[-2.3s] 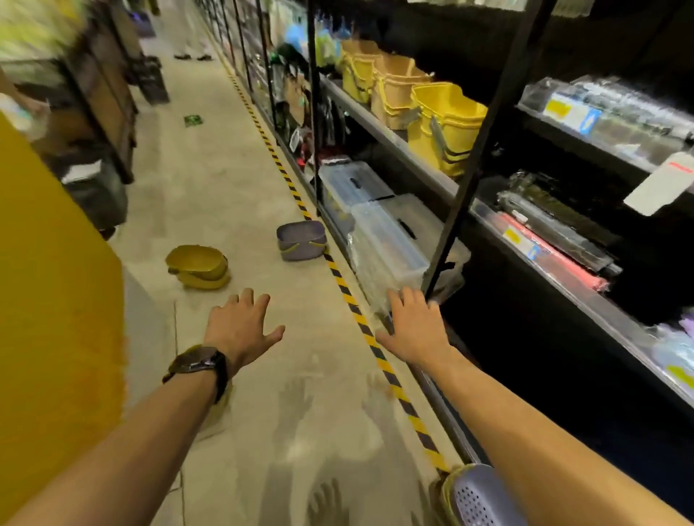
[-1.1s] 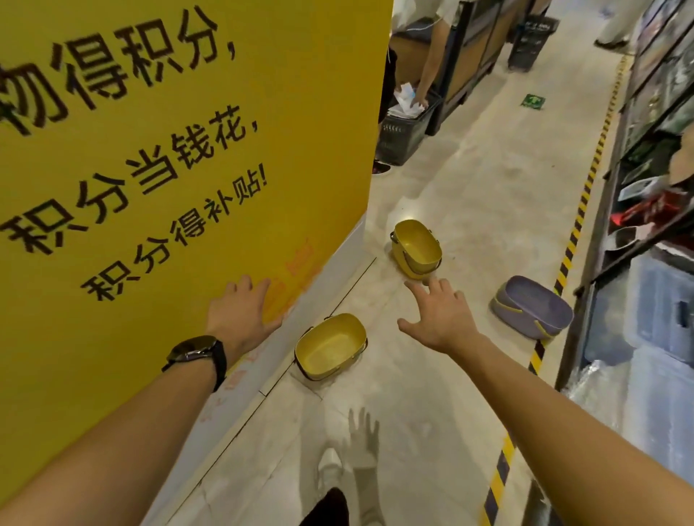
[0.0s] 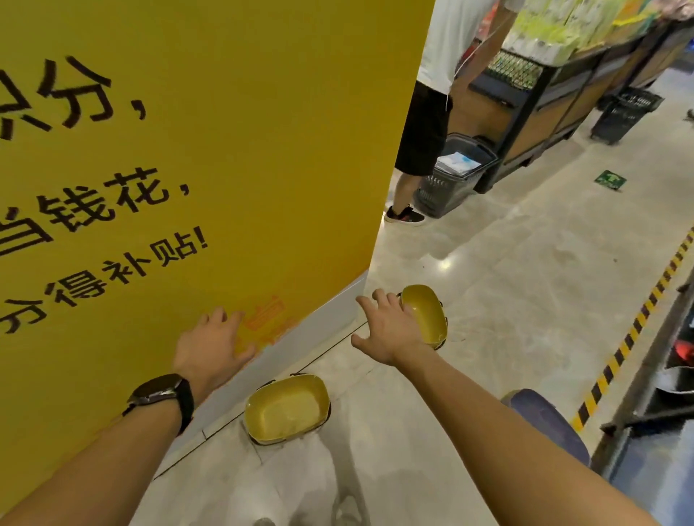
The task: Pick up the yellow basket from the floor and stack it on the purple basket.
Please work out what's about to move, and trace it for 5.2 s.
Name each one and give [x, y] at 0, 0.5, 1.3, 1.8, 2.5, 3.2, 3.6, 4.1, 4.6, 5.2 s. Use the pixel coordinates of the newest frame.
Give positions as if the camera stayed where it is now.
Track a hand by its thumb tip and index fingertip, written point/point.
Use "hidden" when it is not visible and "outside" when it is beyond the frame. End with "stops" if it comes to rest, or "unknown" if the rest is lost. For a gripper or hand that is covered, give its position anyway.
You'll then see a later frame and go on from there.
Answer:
yellow perforated basket with dark handles: [286, 409] [286, 409] [291, 403] [291, 399] [291, 399] [296, 397] [298, 395] [282, 368] [252, 355] [181, 387]
left hand: [259, 339]/[243, 309] [243, 356]/[227, 331] [254, 402]/[239, 397] [245, 403]/[247, 411] [243, 405]/[249, 411] [246, 401]/[251, 408] [234, 393]/[246, 404] [158, 356]/[178, 373] [88, 367]/[102, 408] outside
right hand: [350, 333]/[360, 295] [330, 356]/[337, 319] [312, 398]/[320, 373] [321, 376]/[321, 377] [325, 383]/[318, 388] [326, 381]/[320, 386] [333, 365]/[323, 372] [329, 322]/[318, 329] [300, 303]/[288, 312] [227, 308]/[222, 315]

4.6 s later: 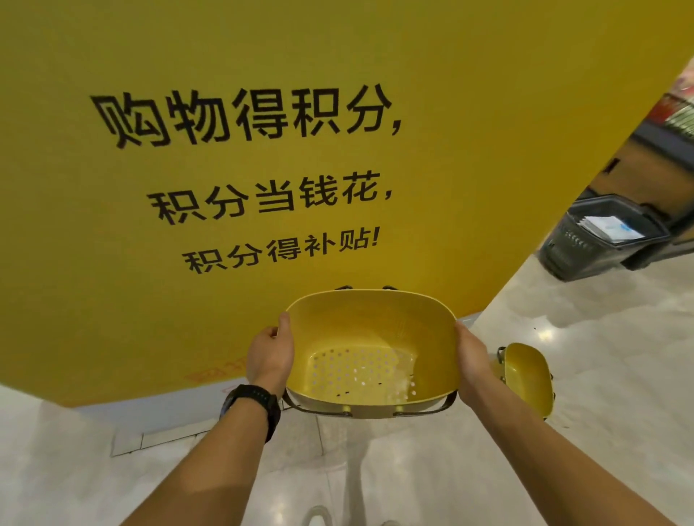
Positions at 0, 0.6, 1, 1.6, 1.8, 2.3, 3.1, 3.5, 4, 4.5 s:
yellow perforated basket with dark handles: [371, 351] [313, 359] [195, 426] outside outside outside hidden hidden hidden hidden
left hand: [281, 312]/[282, 346] [195, 365]/[216, 389] outside outside unknown
right hand: [454, 321]/[440, 325] [391, 303]/[378, 307] [257, 334]/[255, 333] outside outside outside unknown

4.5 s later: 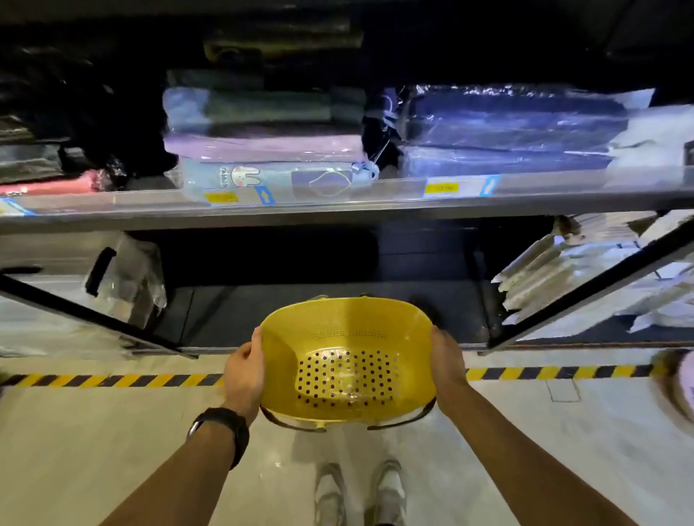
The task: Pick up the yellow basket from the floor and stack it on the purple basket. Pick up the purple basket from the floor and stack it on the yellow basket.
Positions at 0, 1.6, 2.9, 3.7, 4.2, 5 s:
yellow perforated basket with dark handles: [347, 360] [345, 376] [175, 486] hidden hidden hidden
left hand: [255, 328]/[271, 348] [286, 356]/[293, 364] outside unknown
right hand: [434, 329]/[420, 337] [391, 361]/[389, 361] outside outside outside outside

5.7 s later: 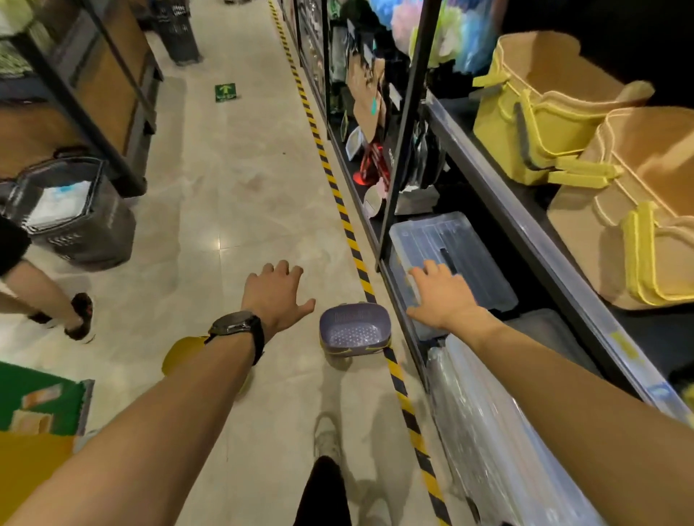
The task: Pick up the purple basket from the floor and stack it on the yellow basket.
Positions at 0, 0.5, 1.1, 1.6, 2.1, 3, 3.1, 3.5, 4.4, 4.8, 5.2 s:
purple perforated basket with yellow handles: [355, 329] [355, 329] [355, 329] [355, 327] [355, 326] [354, 327] [354, 327] [352, 311] [349, 223] [365, 233] [393, 251]
left hand: [315, 296]/[298, 268] [325, 277]/[313, 258] [338, 317]/[329, 304] [330, 322]/[319, 311] [317, 315]/[319, 321] [316, 316]/[321, 330] [317, 315]/[321, 330] [310, 296]/[315, 313] [271, 185]/[285, 217] [291, 190]/[300, 224] [330, 182]/[331, 219]
right hand: [404, 308]/[411, 271] [389, 287]/[400, 265] [386, 313]/[393, 298] [379, 323]/[390, 309] [389, 311]/[387, 314] [388, 312]/[383, 319] [388, 312]/[383, 319] [392, 293]/[386, 302] [419, 187]/[406, 200] [441, 200]/[429, 212] [483, 249]/[464, 259]

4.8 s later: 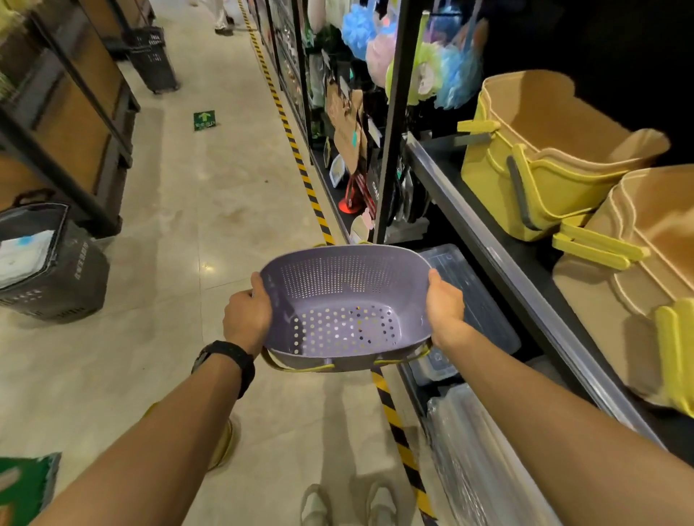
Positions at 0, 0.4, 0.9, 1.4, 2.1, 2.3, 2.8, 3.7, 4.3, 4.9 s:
purple perforated basket with yellow handles: [346, 307] [374, 335] [518, 500] outside hidden hidden hidden hidden hidden hidden
left hand: [254, 271]/[268, 304] [298, 262]/[304, 301] [458, 352]/[439, 389] outside unknown
right hand: [431, 271]/[418, 284] [486, 337]/[464, 351] outside unknown

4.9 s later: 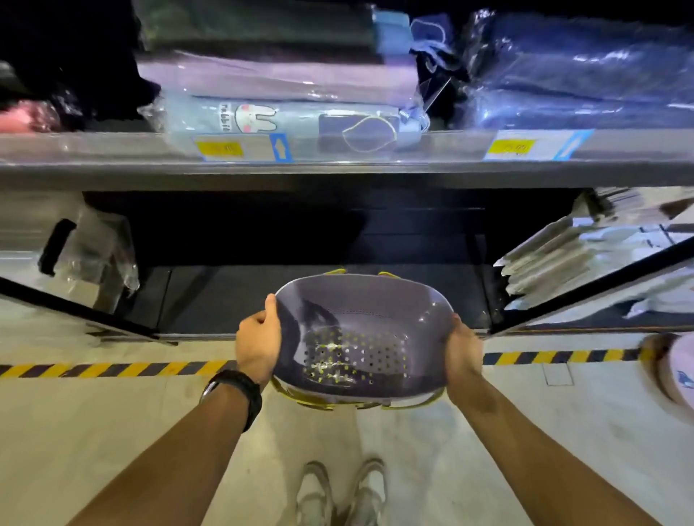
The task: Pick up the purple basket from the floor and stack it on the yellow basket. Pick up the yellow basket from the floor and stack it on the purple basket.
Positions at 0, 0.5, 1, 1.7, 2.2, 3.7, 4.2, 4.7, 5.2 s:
purple perforated basket with yellow handles: [362, 338] [347, 346] [343, 355] [344, 361] [345, 362] [312, 396] [312, 396] hidden hidden
left hand: [266, 295]/[278, 329] [270, 318]/[282, 344] [274, 330]/[284, 349] [278, 342]/[290, 354] [278, 342]/[291, 355] outside unknown
right hand: [452, 318]/[435, 326] [416, 320]/[405, 333] [410, 338]/[402, 339] [408, 345]/[403, 348] [408, 347]/[405, 351] [95, 412]/[77, 307] unknown

